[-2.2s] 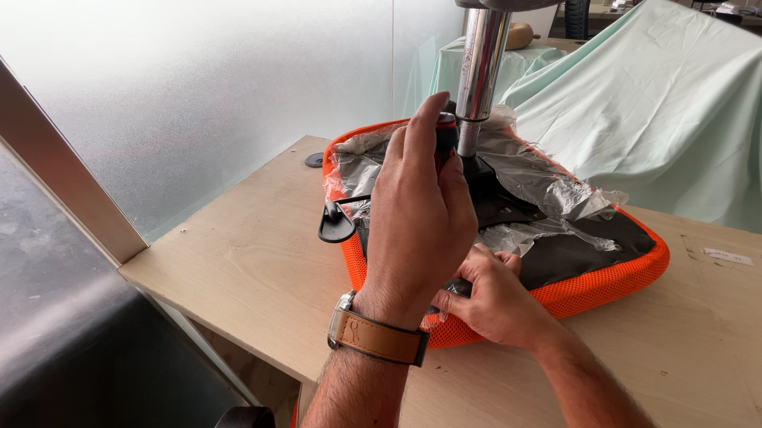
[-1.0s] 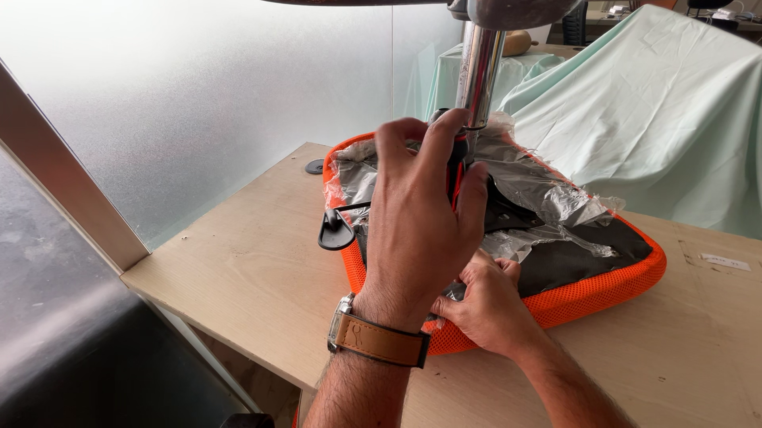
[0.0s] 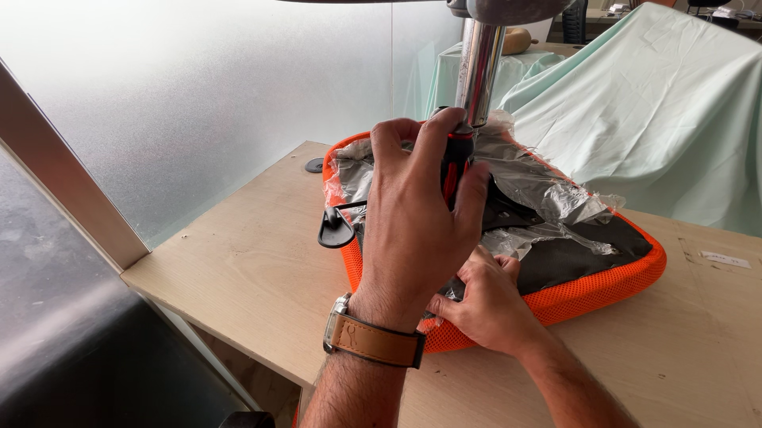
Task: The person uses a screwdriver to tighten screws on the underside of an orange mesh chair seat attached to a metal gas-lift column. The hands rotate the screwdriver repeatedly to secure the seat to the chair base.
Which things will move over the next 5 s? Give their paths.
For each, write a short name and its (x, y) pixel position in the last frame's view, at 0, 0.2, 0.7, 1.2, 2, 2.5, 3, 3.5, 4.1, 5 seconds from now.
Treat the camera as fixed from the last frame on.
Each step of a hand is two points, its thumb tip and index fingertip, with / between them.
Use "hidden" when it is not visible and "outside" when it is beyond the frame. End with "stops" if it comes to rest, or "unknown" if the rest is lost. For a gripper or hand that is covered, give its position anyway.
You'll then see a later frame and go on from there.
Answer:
black and red screwdriver: (452, 170) (443, 169) (445, 158) (450, 153) (458, 168) (453, 168) (456, 164) (449, 155) (456, 172) (453, 167)
left hand: (475, 171)/(449, 117) (467, 165)/(447, 104) (456, 162)/(439, 96) (454, 166)/(441, 102) (479, 169)/(457, 113) (472, 169)/(453, 114) (472, 166)/(456, 102) (460, 162)/(449, 95) (474, 169)/(455, 107) (462, 173)/(460, 113)
right hand: (423, 304)/(428, 274) (423, 298)/(427, 293) (425, 300)/(429, 290) (428, 301)/(424, 284) (423, 301)/(429, 295) (423, 303)/(426, 290) stops

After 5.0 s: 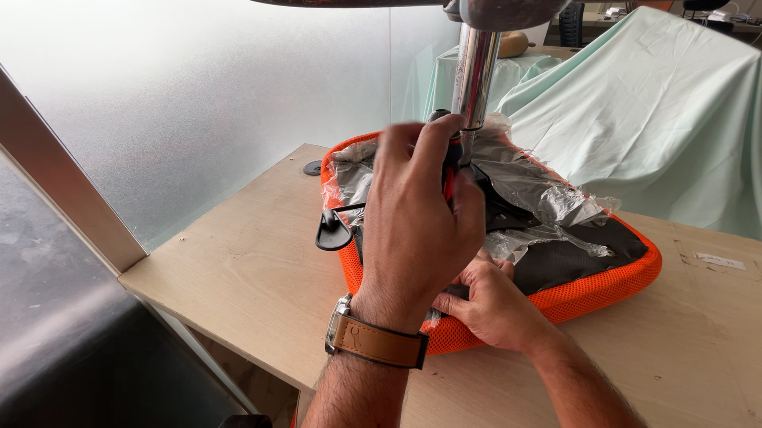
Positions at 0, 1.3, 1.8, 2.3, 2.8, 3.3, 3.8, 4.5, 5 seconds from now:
black and red screwdriver: (450, 170) (451, 160) (465, 170) (452, 170) (460, 171) (446, 172) (451, 168) (446, 159) (465, 166)
left hand: (459, 176)/(456, 116) (454, 170)/(450, 111) (469, 181)/(468, 117) (467, 166)/(451, 122) (482, 173)/(461, 121) (472, 173)/(451, 122) (477, 174)/(457, 118) (449, 171)/(441, 117) (471, 172)/(463, 116)
right hand: (425, 299)/(426, 291) (428, 300)/(423, 290) (424, 304)/(425, 288) (427, 302)/(423, 292) (427, 304)/(425, 294) (426, 302)/(419, 290) (427, 300)/(425, 293) (421, 303)/(430, 279) (427, 300)/(433, 273)

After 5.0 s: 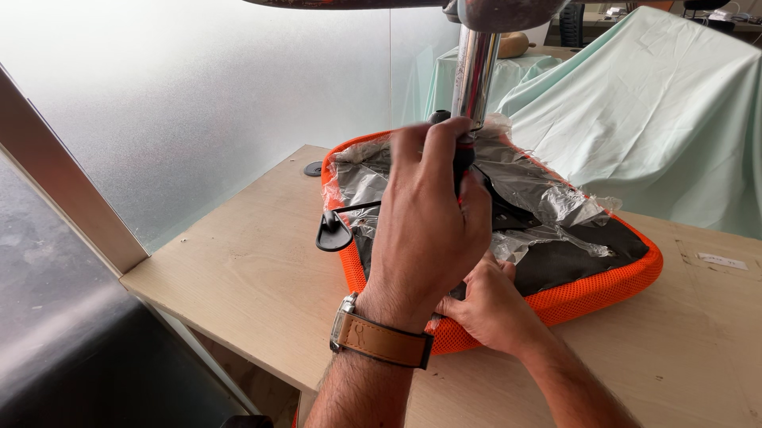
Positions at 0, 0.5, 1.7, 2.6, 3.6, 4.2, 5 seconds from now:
black and red screwdriver: (463, 168) (466, 176) (457, 173) (463, 179) (440, 163) (460, 181) (469, 175)
left hand: (469, 173)/(460, 118) (498, 178)/(462, 133) (472, 175)/(456, 123) (478, 179)/(454, 128) (446, 163)/(440, 130) (482, 180)/(454, 129) (475, 185)/(465, 130)

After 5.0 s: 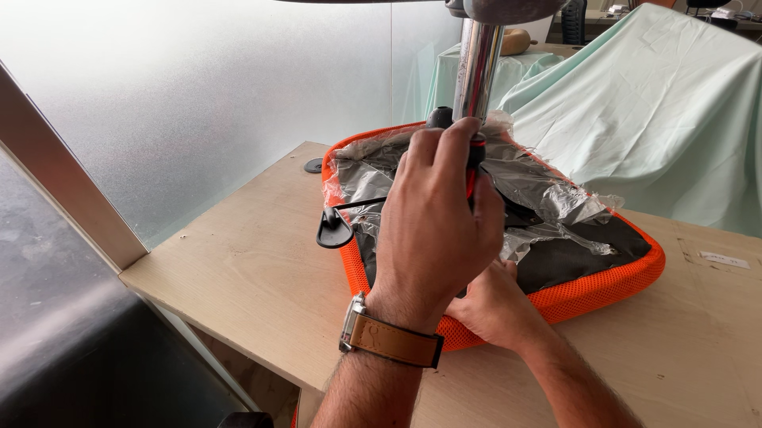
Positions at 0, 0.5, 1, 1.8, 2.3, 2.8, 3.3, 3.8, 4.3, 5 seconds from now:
black and red screwdriver: (473, 168) (464, 175) (463, 168) (462, 177) (451, 162) (451, 155) (454, 159) (463, 170) (464, 170) (459, 155)
left hand: (478, 179)/(469, 122) (485, 177)/(456, 124) (478, 176)/(458, 121) (477, 174)/(455, 125) (458, 167)/(446, 117) (458, 163)/(455, 110) (458, 170)/(460, 122) (490, 165)/(464, 116) (483, 170)/(454, 115) (463, 178)/(461, 122)
right hand: (428, 304)/(437, 277) (425, 301)/(437, 264) (429, 306)/(436, 267) (429, 304)/(435, 269) (426, 306)/(429, 291) (421, 302)/(427, 281) (430, 301)/(437, 279) (430, 302)/(437, 277) (435, 305)/(439, 273) (434, 299)/(444, 265)

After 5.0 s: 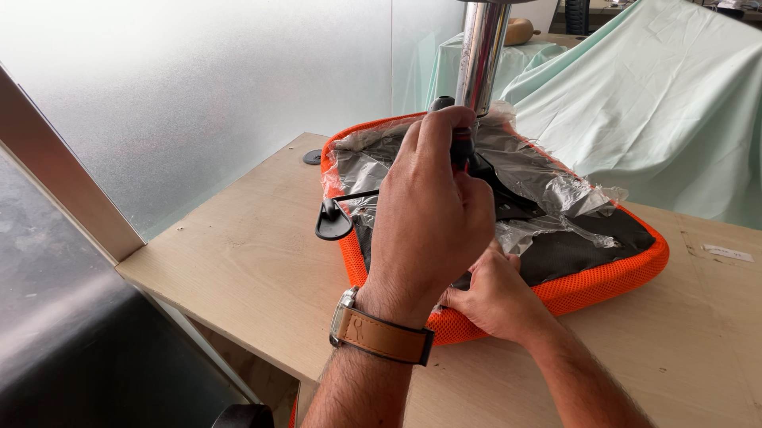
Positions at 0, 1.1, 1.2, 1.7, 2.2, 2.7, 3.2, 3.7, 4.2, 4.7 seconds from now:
black and red screwdriver: (461, 152) (465, 161) (466, 153) (471, 161) (470, 166) (472, 159) (461, 162) (468, 158) (456, 163) (456, 165)
left hand: (465, 175)/(463, 119) (482, 163)/(466, 103) (462, 167)/(461, 104) (466, 182)/(471, 118) (486, 174)/(469, 135) (478, 164)/(480, 99) (478, 158)/(462, 115) (484, 155)/(483, 106) (479, 155)/(467, 110) (487, 159)/(463, 116)
right hand: (435, 297)/(446, 263) (426, 296)/(432, 279) (426, 297)/(434, 275) (428, 295)/(436, 272) (424, 300)/(429, 271) (424, 296)/(436, 271) (418, 291)/(432, 269) (424, 291)/(425, 279) (418, 294)/(430, 275) (416, 295)/(429, 271)

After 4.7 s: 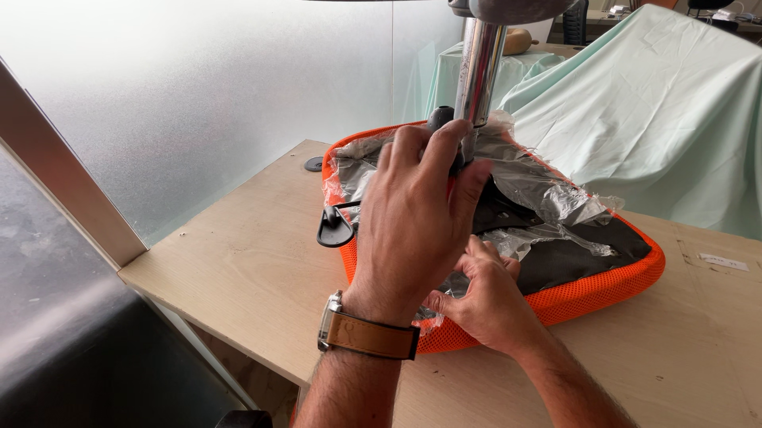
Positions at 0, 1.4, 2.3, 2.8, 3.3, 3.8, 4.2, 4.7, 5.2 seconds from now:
black and red screwdriver: (456, 169) (449, 168) (450, 162) (440, 159) (428, 164) (444, 161) (456, 167) (451, 160) (451, 162)
left hand: (486, 164)/(463, 121) (480, 164)/(447, 120) (468, 155)/(457, 108) (452, 155)/(441, 103) (440, 163)/(430, 110) (449, 162)/(444, 107) (474, 175)/(458, 125) (456, 166)/(453, 118) (453, 174)/(455, 117)
right hand: (415, 298)/(428, 274) (420, 299)/(428, 287) (424, 301)/(433, 263) (424, 303)/(431, 266) (426, 305)/(430, 281) (424, 303)/(430, 272) (426, 304)/(436, 284) stops

